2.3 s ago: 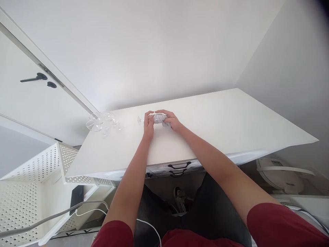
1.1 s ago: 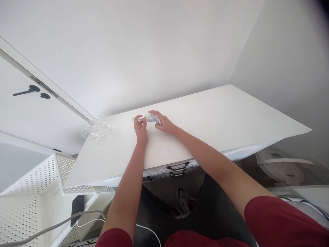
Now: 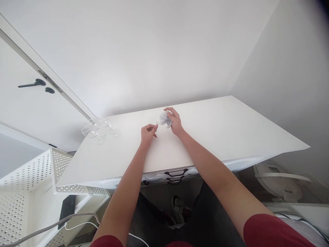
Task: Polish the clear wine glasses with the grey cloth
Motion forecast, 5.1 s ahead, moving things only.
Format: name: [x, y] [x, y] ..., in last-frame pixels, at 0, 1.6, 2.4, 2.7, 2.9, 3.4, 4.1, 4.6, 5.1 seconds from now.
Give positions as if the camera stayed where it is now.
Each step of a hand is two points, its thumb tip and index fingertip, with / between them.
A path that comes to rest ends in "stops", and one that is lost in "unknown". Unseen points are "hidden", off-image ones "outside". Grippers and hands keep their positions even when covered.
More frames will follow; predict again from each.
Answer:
grey cloth: [166, 119] [161, 113] [164, 118] [164, 117] [163, 116] [162, 114] [163, 120] [158, 120] [155, 132]
clear wine glass: [159, 123] [158, 119] [161, 123] [162, 122] [159, 121] [159, 121] [159, 123] [152, 124] [148, 125]
left hand: [158, 126]/[158, 130] [157, 125]/[157, 131] [161, 128]/[159, 134] [160, 128]/[160, 132] [156, 125]/[157, 131] [156, 129]/[155, 133] [158, 127]/[156, 134] [152, 125]/[152, 122] [148, 122]/[150, 119]
right hand: [168, 111]/[166, 111] [162, 117]/[159, 114] [165, 115]/[166, 117] unknown

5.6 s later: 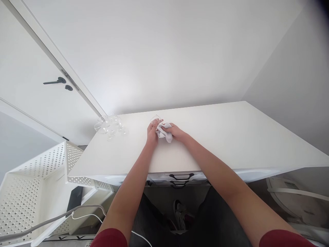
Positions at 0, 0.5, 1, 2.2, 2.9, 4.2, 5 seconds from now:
grey cloth: [165, 131] [166, 130] [173, 120] [170, 121] [172, 122] [171, 120] [169, 123]
clear wine glass: [157, 124] [157, 124] [160, 123] [163, 125] [163, 126] [164, 125] [157, 122]
left hand: [157, 121]/[161, 121] [158, 122]/[159, 120] [163, 126]/[155, 119] [170, 131]/[161, 121] [170, 131]/[161, 121] [171, 131]/[162, 120] [159, 123]/[156, 119]
right hand: [162, 128]/[161, 129] [164, 124]/[164, 126] [175, 115]/[174, 116] [170, 119]/[171, 117] [170, 119]/[171, 118] [170, 120]/[172, 120] [168, 120]/[169, 121]

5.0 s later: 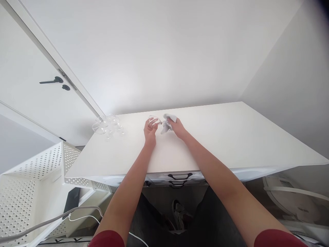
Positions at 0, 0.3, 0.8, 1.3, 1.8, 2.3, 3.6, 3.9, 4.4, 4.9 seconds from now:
grey cloth: [168, 123] [170, 122] [159, 136] [168, 127] [197, 118] [197, 117] [188, 118] [177, 116] [167, 116] [170, 125]
clear wine glass: [156, 122] [155, 122] [155, 123] [169, 117] [208, 109] stops
clear wine glass: [117, 126] [117, 126] [117, 126] [117, 126] [117, 126] [117, 126] [116, 125] [136, 117] [152, 120] [152, 121]
left hand: [157, 123]/[154, 119] [157, 123]/[151, 118] [159, 124]/[152, 117] [154, 122]/[151, 121] [140, 125]/[142, 127] [128, 129]/[133, 129] [114, 129]/[119, 124] [130, 118]/[136, 116] [150, 120]/[153, 120] [149, 120]/[152, 120]
right hand: [166, 120]/[167, 121] [167, 124]/[166, 123] [160, 137]/[154, 132] [169, 130]/[167, 127] [196, 121]/[199, 119] [196, 121]/[201, 117] [187, 120]/[189, 119] [180, 111]/[179, 115] [173, 119]/[172, 117] [170, 121]/[172, 117]

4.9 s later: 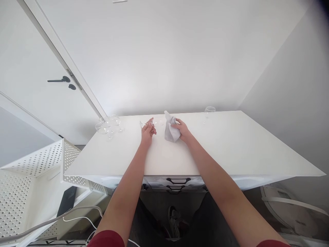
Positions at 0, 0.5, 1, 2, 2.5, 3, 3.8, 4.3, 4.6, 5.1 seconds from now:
grey cloth: [171, 128] [175, 126] [173, 119] [181, 124] [185, 118] [163, 128] [165, 131] [167, 130] [165, 133] [165, 132]
clear wine glass: [155, 123] [157, 124] [156, 123] [156, 124] [156, 123] [157, 126] [157, 126] [159, 126] stops
left hand: [151, 123]/[154, 123] [153, 123]/[156, 125] [153, 123]/[156, 125] [153, 123]/[156, 125] [153, 123]/[156, 126] [156, 124]/[159, 127] [153, 123]/[154, 127] [152, 123]/[154, 126] [159, 126]/[159, 127] [158, 126]/[158, 126]
right hand: [172, 125]/[174, 121] [176, 122]/[180, 118] [176, 125]/[177, 112] [183, 119]/[189, 120] [180, 120]/[181, 117] [165, 136]/[164, 116] [167, 134]/[164, 118] [169, 132]/[166, 118] [169, 134]/[164, 119] [168, 135]/[164, 120]

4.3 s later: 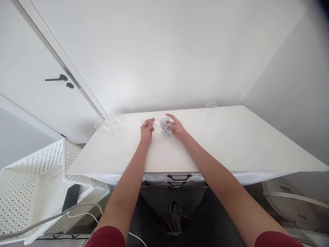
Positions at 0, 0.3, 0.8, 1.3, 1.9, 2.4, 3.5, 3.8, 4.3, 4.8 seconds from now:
grey cloth: [167, 127] [165, 130] [165, 129] [173, 124] [171, 118] [168, 123] [174, 125] [170, 123] [164, 122] [170, 124]
clear wine glass: [158, 123] [159, 125] [159, 124] [165, 121] [165, 123] [164, 123] [171, 128] [169, 126] [165, 127] [170, 125]
left hand: [152, 120]/[153, 123] [158, 124]/[158, 124] [157, 123]/[158, 123] [157, 123]/[157, 121] [162, 128]/[166, 125] [159, 125]/[162, 125] [168, 133]/[164, 138] [163, 127]/[162, 133] [165, 133]/[163, 136] [168, 131]/[166, 135]
right hand: [169, 130]/[165, 115] [168, 132]/[163, 116] [168, 132]/[163, 117] [172, 121]/[174, 115] [174, 118]/[176, 119] [172, 120]/[175, 122] [182, 112]/[171, 115] [177, 116]/[166, 113] [164, 126]/[162, 120] [175, 115]/[168, 119]

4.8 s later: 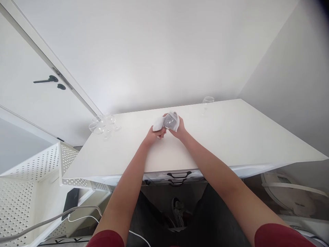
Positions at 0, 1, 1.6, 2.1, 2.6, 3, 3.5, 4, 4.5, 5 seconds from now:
grey cloth: [168, 122] [163, 127] [161, 131] [160, 132] [163, 133] [171, 119] [167, 123] [168, 122] [170, 124] [171, 123]
clear wine glass: [168, 123] [156, 121] [154, 121] [155, 121] [154, 123] [154, 122] [157, 122] stops
left hand: [166, 129]/[164, 133] [154, 120]/[159, 117] [155, 120]/[157, 118] [156, 121]/[160, 119] [158, 121]/[159, 121] [156, 121]/[153, 116] [163, 126]/[157, 118] [164, 127]/[158, 118] stops
right hand: [172, 112]/[166, 117] [161, 122]/[162, 126] [157, 125]/[159, 129] [157, 126]/[159, 129] [159, 123]/[161, 129] [172, 115]/[173, 117] [165, 121]/[165, 119] [165, 118]/[166, 119] [166, 121]/[168, 121] [166, 121]/[169, 119]

